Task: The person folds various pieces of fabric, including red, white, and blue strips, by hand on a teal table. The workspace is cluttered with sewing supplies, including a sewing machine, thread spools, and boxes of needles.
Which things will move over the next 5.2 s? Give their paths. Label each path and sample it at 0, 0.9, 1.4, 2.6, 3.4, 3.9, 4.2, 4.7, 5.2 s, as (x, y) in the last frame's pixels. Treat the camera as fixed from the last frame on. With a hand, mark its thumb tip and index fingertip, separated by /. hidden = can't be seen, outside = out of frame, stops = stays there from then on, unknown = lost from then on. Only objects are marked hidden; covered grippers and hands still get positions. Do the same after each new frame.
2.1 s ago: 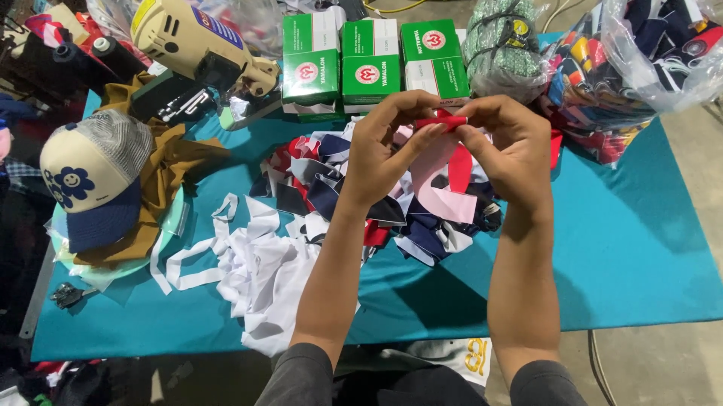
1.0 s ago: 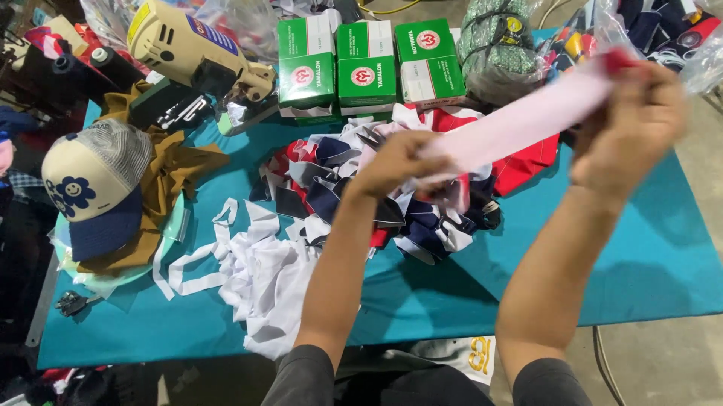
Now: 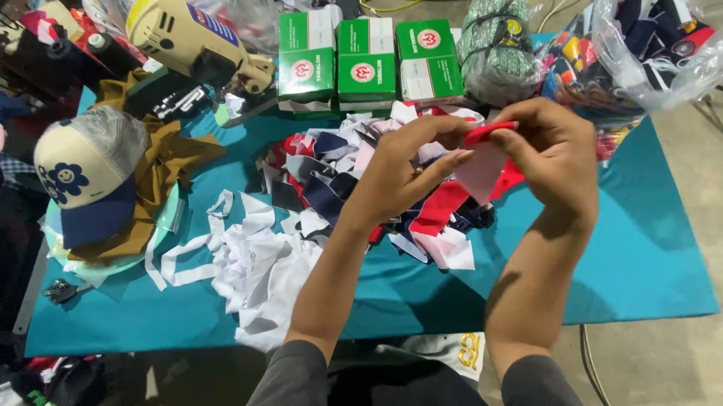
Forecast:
red and pink fabric strip: (477, 171) (426, 198) (413, 199) (385, 173) (378, 176) (393, 169) stops
left hand: (468, 158)/(472, 123) (387, 149)/(391, 148) (367, 151)/(374, 152) (382, 134)/(394, 127) (389, 123)/(400, 122) (397, 128)/(402, 109) (399, 128)/(404, 109) (400, 126)/(402, 103) (403, 124)/(409, 106)
right hand: (498, 128)/(499, 121) (443, 226)/(451, 205) (435, 240)/(443, 230) (400, 132)/(400, 124) (408, 132)/(404, 127) (417, 131)/(414, 115) (420, 128)/(417, 111) (411, 141)/(414, 97) (435, 107)/(438, 50)

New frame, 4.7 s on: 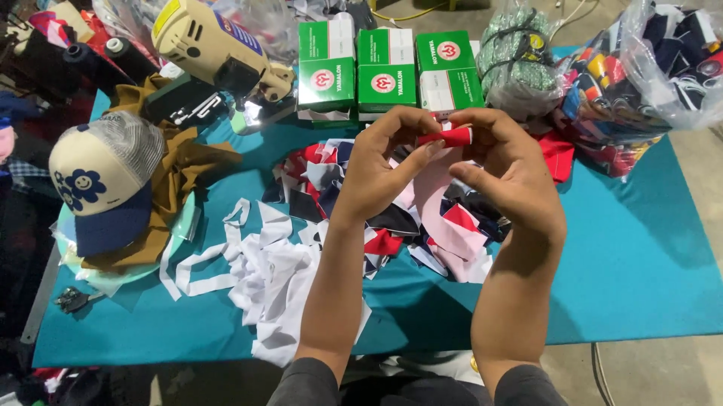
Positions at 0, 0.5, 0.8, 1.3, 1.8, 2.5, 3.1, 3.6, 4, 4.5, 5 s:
red and pink fabric strip: (430, 186) (427, 183) (433, 182) (436, 189) (454, 160) (504, 133) (446, 158) (431, 140) (414, 145) (402, 183) (449, 171)
left hand: (438, 147)/(441, 124) (439, 144)/(443, 126) (438, 146)/(443, 124) (442, 155)/(442, 138) (461, 168)/(462, 121) (374, 113)/(367, 113) (452, 151)/(446, 126) (414, 120)/(417, 111) (254, 104)/(258, 99) (376, 116)/(377, 108) (449, 143)/(456, 120)
right hand: (447, 162)/(451, 117) (484, 133)/(480, 72) (463, 134)/(452, 110) (452, 155)/(451, 140) (487, 121)/(490, 113) (698, 131)/(711, 124) (462, 134)/(466, 122) (414, 161)/(427, 172) (473, 151)/(478, 154) (505, 124)/(509, 99) (463, 138)/(462, 122)

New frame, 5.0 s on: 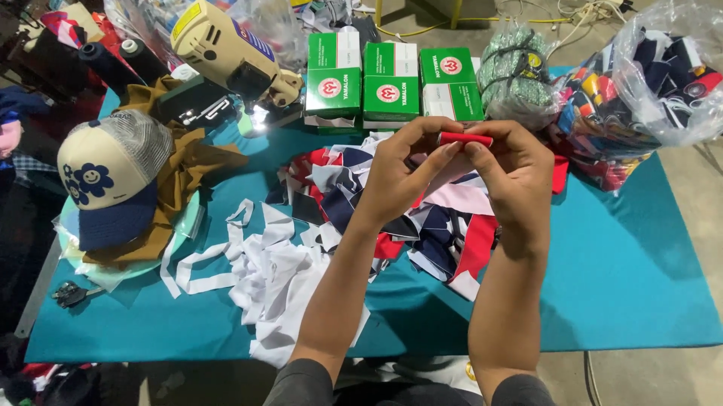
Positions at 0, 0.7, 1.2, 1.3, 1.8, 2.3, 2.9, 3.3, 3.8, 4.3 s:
left hand: (455, 148)/(462, 127) (453, 164)/(463, 133) (451, 148)/(458, 129) (447, 147)/(455, 130) (442, 153)/(441, 126) (449, 158)/(454, 132) (466, 153)/(443, 92) (457, 151)/(463, 128) (456, 152)/(466, 129) (444, 153)/(456, 139)
right hand: (468, 145)/(467, 130) (473, 148)/(481, 139) (460, 152)/(467, 104) (464, 148)/(464, 120) (459, 154)/(464, 136) (473, 154)/(473, 137) (481, 139)/(480, 130) (478, 152)/(487, 111) (473, 155)/(488, 97) (486, 151)/(482, 143)

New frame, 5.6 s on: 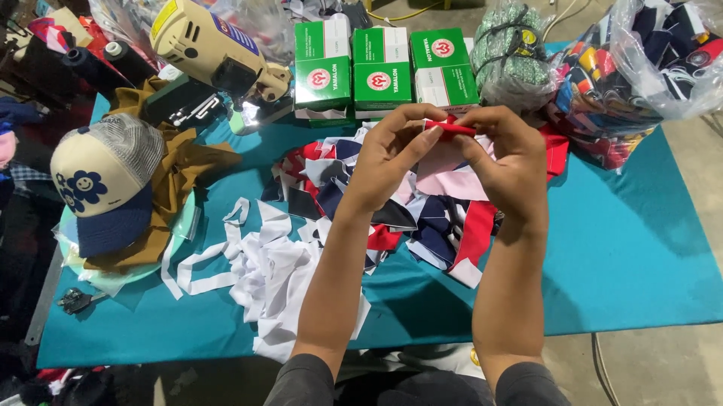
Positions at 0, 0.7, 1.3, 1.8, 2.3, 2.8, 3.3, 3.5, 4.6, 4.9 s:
red and pink fabric strip: (441, 166) (434, 168) (433, 168) (490, 131) (515, 151) (427, 166) (407, 146) (410, 142) (433, 185) (431, 177)
left hand: (433, 131)/(444, 111) (437, 139)/(434, 105) (435, 133)/(441, 118) (417, 140)/(419, 125) (402, 137)/(391, 111) (442, 139)/(441, 122) (296, 94)/(301, 93) (243, 104)/(249, 102) (445, 148)/(449, 129) (437, 134)/(449, 120)
right hand: (454, 133)/(457, 120) (453, 134)/(455, 117) (454, 133)/(452, 115) (632, 99)/(640, 92) (650, 107)/(653, 100) (452, 130)/(448, 113) (447, 183)/(440, 141) (504, 166)/(503, 142) (458, 144)/(458, 121) (460, 135)/(456, 123)

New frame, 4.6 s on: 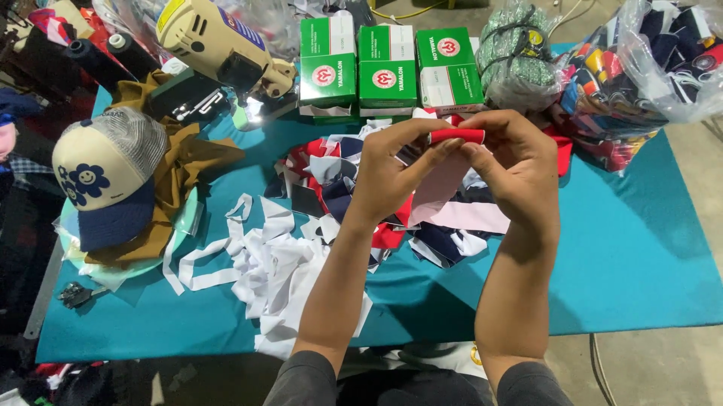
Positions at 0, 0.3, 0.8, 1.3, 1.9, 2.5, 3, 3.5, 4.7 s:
red and pink fabric strip: (441, 184) (438, 176) (433, 178) (440, 173) (430, 172) (507, 130) (537, 164) (445, 173) (380, 151)
left hand: (453, 146)/(458, 128) (446, 133)/(457, 119) (444, 138)/(447, 115) (446, 141)/(448, 116) (443, 142)/(444, 116) (426, 145)/(420, 154) (423, 163)/(410, 142) (449, 138)/(447, 122) (221, 110)/(227, 109)
right hand: (466, 143)/(467, 120) (468, 135)/(465, 122) (459, 149)/(459, 119) (460, 138)/(462, 123) (460, 147)/(463, 110) (629, 103)/(637, 100) (653, 113)/(661, 107) (446, 151)/(454, 113) (570, 120)/(573, 140)

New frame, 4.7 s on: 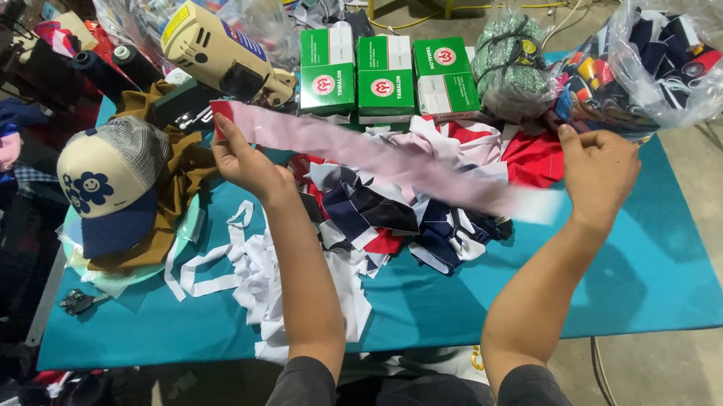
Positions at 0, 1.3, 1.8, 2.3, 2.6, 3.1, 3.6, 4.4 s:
red and pink fabric strip: (378, 158) (431, 187) (434, 185) (431, 183) (435, 181) (432, 183) (439, 173) (429, 185)
left hand: (224, 119)/(229, 118) (449, 157)/(453, 129) (444, 151)/(452, 136) (443, 157)/(446, 133) (449, 156)/(448, 131) (448, 158)/(454, 139) (437, 144)/(441, 128) (451, 154)/(448, 138)
right hand: (563, 127)/(567, 146) (460, 151)/(462, 130) (460, 152)/(461, 136) (456, 159)/(461, 120) (461, 148)/(463, 129) (455, 160)/(462, 108) (461, 140)/(460, 123) (456, 147)/(457, 133)

